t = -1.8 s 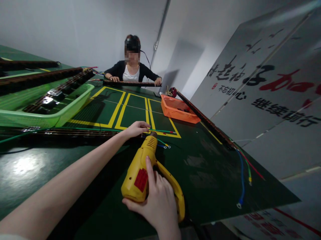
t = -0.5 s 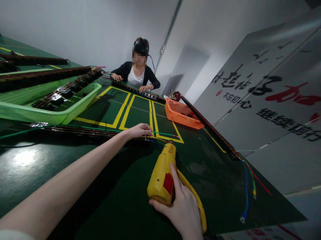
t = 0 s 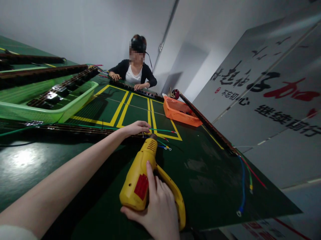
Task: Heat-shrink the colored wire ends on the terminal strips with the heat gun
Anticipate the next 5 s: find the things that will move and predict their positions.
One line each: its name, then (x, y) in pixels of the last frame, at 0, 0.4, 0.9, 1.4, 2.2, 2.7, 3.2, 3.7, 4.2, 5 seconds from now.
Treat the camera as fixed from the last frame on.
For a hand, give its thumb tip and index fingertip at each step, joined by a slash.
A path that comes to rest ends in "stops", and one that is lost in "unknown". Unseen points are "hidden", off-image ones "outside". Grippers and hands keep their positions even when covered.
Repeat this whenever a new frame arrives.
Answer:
yellow heat gun: (140, 175) (133, 175) (154, 171) (163, 170) (134, 171) (155, 168) (145, 170) (129, 176) (138, 168) (159, 174)
left hand: (151, 131)/(150, 128) (152, 130)/(151, 129) (151, 130)/(150, 129) (151, 130)/(151, 129) (151, 129)/(150, 129) (151, 130)/(151, 128) (152, 130)/(151, 128) (152, 123)/(152, 129) stops
right hand: (124, 210)/(150, 161) (114, 216)/(144, 161) (144, 202)/(164, 160) (153, 193)/(172, 159) (116, 210)/(143, 158) (144, 195)/(165, 158) (131, 203)/(157, 160) (109, 220)/(140, 165) (120, 207)/(148, 159) (143, 202)/(168, 165)

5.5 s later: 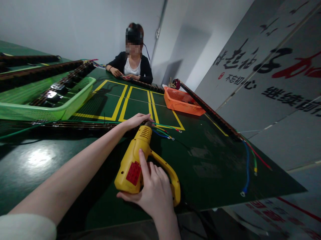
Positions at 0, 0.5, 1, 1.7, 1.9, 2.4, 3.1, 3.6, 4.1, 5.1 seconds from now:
yellow heat gun: (135, 161) (152, 160) (162, 165) (132, 173) stops
black terminal strip with colored wires: (95, 126) (98, 126) (101, 126) (99, 123) (99, 123) (103, 126) (196, 83) (184, 99) (183, 97) (181, 101)
left hand: (153, 114)/(155, 123) (153, 116)/(154, 122) (153, 118)/(154, 123) (101, 70)/(105, 74) (87, 57)/(92, 62) (74, 49)/(77, 57) (78, 50)/(81, 58) (69, 71)/(67, 75) (84, 79)/(81, 82) (67, 87)/(61, 89)
right hand: (116, 195)/(142, 149) (139, 190)/(160, 149) (152, 190)/(171, 153) (154, 149)/(149, 138) (149, 135)/(147, 124) (152, 130)/(152, 125) (229, 84)/(239, 79) (199, 115)/(203, 115) (194, 115)/(198, 116) (193, 126)/(202, 123)

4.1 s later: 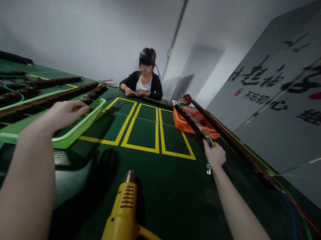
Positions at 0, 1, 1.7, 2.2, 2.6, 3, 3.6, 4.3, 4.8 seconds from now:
yellow heat gun: (122, 220) (122, 220) (122, 220) (122, 220) (122, 220) (122, 220) outside outside outside
black terminal strip with colored wires: (89, 99) (89, 99) (91, 107) (93, 116) (89, 157) (86, 191) (16, 227) (29, 190) (28, 186)
left hand: (89, 109)/(87, 110) (73, 114)/(69, 114) unknown
right hand: (206, 144)/(211, 144) (205, 160)/(216, 155) (206, 171)/(211, 163) (203, 176)/(205, 166) (201, 182)/(200, 171) outside/(135, 216) outside outside outside

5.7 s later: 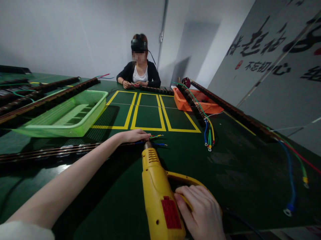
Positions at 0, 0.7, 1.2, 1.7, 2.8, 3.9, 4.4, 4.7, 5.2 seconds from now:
yellow heat gun: (160, 193) (182, 187) (161, 190) (147, 192) (186, 191) (145, 193) (172, 187) (181, 185) (163, 186)
black terminal strip with colored wires: (75, 151) (77, 150) (78, 150) (80, 150) stops
left hand: (152, 135)/(148, 143) (151, 132)/(149, 142) (151, 132)/(148, 141) (150, 133)/(149, 141) (151, 134)/(147, 142) (150, 136)/(148, 142) (149, 139)/(149, 142) (148, 140)/(149, 142) (149, 137)/(148, 140)
right hand: (178, 193)/(177, 199) (206, 191)/(203, 192) (181, 195)/(182, 199) (170, 197)/(173, 204) (210, 195)/(209, 196) (167, 198)/(172, 206) (195, 189)/(197, 194) (205, 188)/(205, 195) (183, 192)/(187, 200)

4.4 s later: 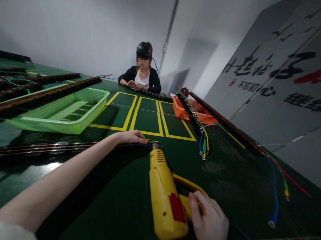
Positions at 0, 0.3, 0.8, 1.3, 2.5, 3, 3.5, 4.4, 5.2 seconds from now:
yellow heat gun: (166, 193) (174, 192) (156, 192) (138, 198) (173, 191) (143, 197) (155, 194) (173, 189) hidden
right hand: (190, 196)/(190, 201) (199, 195)/(198, 203) (178, 198)/(180, 206) (165, 202)/(166, 211) (195, 195)/(196, 202) (167, 200)/(170, 209) unknown

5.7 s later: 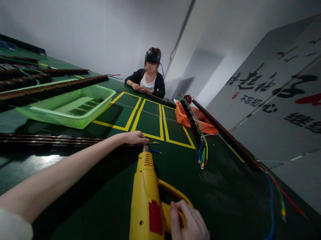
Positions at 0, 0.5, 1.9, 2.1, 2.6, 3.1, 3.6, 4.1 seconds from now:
yellow heat gun: hidden (169, 198) (138, 200) (147, 195) (154, 189) (130, 192) (134, 195) (141, 201)
black terminal strip with colored wires: (78, 142) (80, 142) (92, 144) (90, 143) (88, 143) (85, 143) stops

